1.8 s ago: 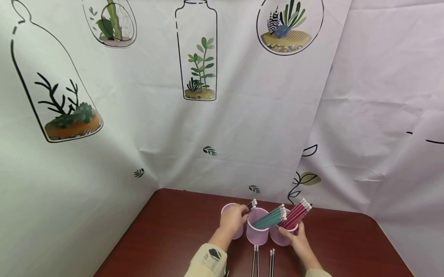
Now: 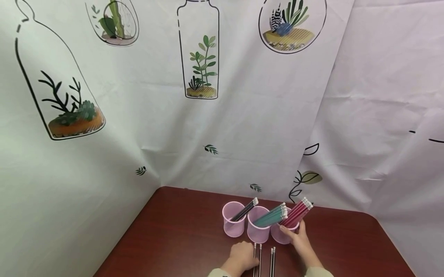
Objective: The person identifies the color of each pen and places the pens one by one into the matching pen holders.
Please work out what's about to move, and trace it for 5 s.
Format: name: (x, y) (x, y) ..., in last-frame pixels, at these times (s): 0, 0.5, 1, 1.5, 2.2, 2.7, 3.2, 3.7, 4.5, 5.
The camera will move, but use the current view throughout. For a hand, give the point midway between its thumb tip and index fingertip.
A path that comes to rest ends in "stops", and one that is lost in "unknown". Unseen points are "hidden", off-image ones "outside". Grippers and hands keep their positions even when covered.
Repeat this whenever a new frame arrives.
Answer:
black pencil with white eraser: (254, 262) (251, 263) (246, 254) (240, 203) (248, 208) (248, 207) hidden hidden hidden hidden
black pencil with white eraser: (260, 262) (260, 262) (260, 262) (260, 262) (260, 262) (260, 262) (260, 262) (260, 258) (251, 253) (247, 244)
left hand: (250, 263) (249, 263) (246, 251) (239, 201) (243, 217) (242, 219) (256, 266) (256, 269) (249, 260) (248, 242)

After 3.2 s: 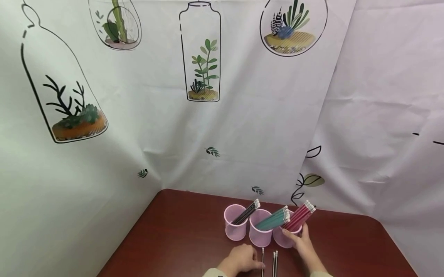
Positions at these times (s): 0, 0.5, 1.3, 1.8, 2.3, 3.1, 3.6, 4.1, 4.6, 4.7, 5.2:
black pencil with white eraser: (263, 263) (262, 262) (253, 256) (249, 247) (242, 221) (242, 204) (247, 209) (250, 209) hidden hidden hidden
left hand: (257, 270) (258, 273) (250, 263) (250, 245) (242, 215) (241, 202) (242, 213) (244, 221) (256, 230) (262, 241) outside

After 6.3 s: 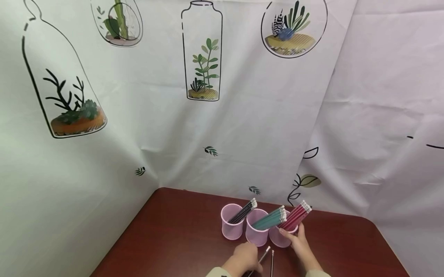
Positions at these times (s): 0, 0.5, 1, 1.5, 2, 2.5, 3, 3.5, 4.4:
black pencil with white eraser: (258, 263) (250, 245) (240, 201) (237, 208) (243, 211) (245, 208) hidden hidden hidden
left hand: (255, 271) (251, 244) (239, 203) (236, 211) (235, 222) (241, 220) (266, 273) (270, 276) unknown

